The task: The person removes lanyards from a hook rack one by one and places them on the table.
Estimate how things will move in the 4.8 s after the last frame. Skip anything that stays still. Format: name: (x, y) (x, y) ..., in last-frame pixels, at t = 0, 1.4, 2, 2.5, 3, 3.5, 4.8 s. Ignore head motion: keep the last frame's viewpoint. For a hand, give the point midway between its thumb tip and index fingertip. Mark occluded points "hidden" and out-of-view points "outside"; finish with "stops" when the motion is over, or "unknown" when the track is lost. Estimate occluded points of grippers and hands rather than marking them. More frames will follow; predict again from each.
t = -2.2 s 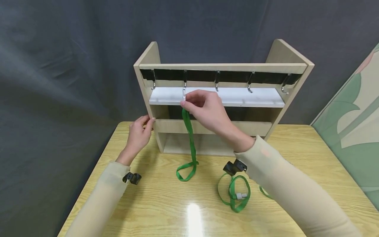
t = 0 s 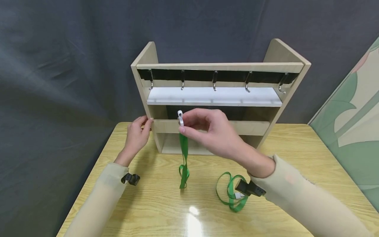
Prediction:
green lanyard with white clip: (184, 154) (180, 173) (177, 177) (177, 180) (177, 181) (178, 182) (181, 178)
right hand: (184, 128) (183, 148) (178, 160) (180, 167) (182, 173) (184, 176) (206, 150)

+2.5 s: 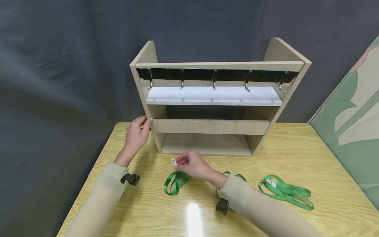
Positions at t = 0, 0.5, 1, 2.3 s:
right hand: (180, 166) (182, 173) (184, 176) (206, 150)

